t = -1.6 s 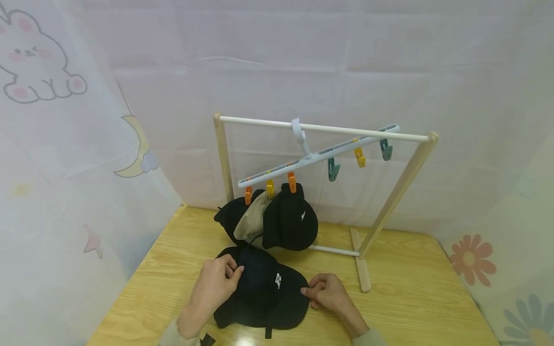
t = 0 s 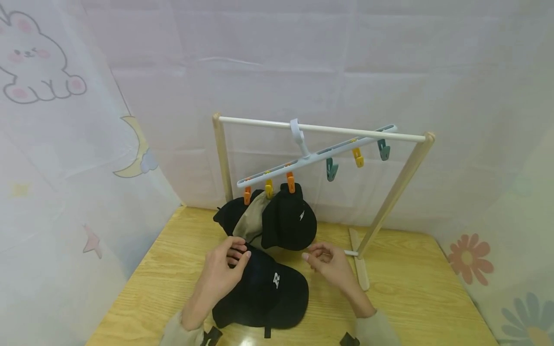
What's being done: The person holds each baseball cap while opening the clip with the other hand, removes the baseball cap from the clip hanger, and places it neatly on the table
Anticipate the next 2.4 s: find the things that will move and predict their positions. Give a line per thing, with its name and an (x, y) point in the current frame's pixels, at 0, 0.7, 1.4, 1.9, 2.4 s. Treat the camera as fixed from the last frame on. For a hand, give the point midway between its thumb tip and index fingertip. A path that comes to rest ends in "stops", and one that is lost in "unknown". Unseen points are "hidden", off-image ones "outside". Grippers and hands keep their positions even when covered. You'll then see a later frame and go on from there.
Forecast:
left hand: (253, 251) (259, 242) (263, 230) (266, 223) (269, 215)
right hand: (311, 256) (313, 235) (315, 213) (310, 200) (305, 191)

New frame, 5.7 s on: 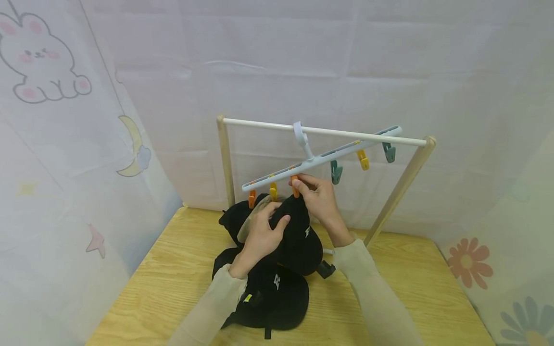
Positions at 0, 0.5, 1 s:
black baseball cap with white B logo: (297, 238) (299, 244) (300, 249)

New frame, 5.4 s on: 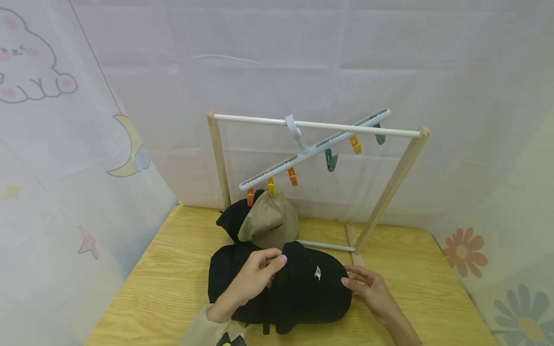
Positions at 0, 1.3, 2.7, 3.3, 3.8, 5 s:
black baseball cap with white B logo: (310, 285) (292, 290) (282, 288) (279, 293) stops
left hand: (288, 267) (274, 268) (261, 265) (259, 269) (258, 268) (252, 231)
right hand: (350, 275) (332, 281) (322, 281) (321, 291) (323, 289) (302, 227)

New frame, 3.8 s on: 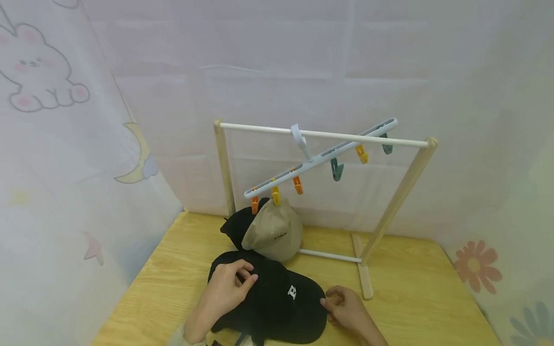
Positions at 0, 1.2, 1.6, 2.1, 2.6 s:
left hand: (261, 277) (256, 239) (256, 232) (260, 226) (261, 225)
right hand: (328, 300) (307, 236) (300, 218) (289, 205) (282, 196)

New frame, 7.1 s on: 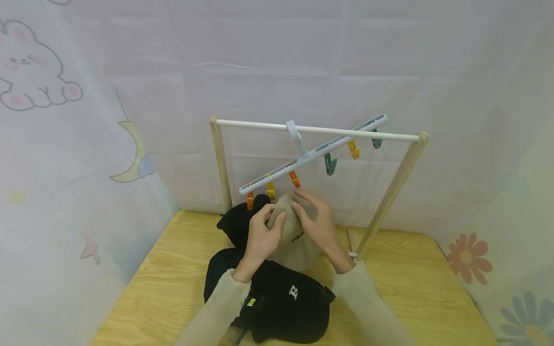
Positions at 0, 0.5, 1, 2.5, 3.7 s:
beige baseball cap: hidden (294, 237) (297, 238) (306, 252) (315, 273)

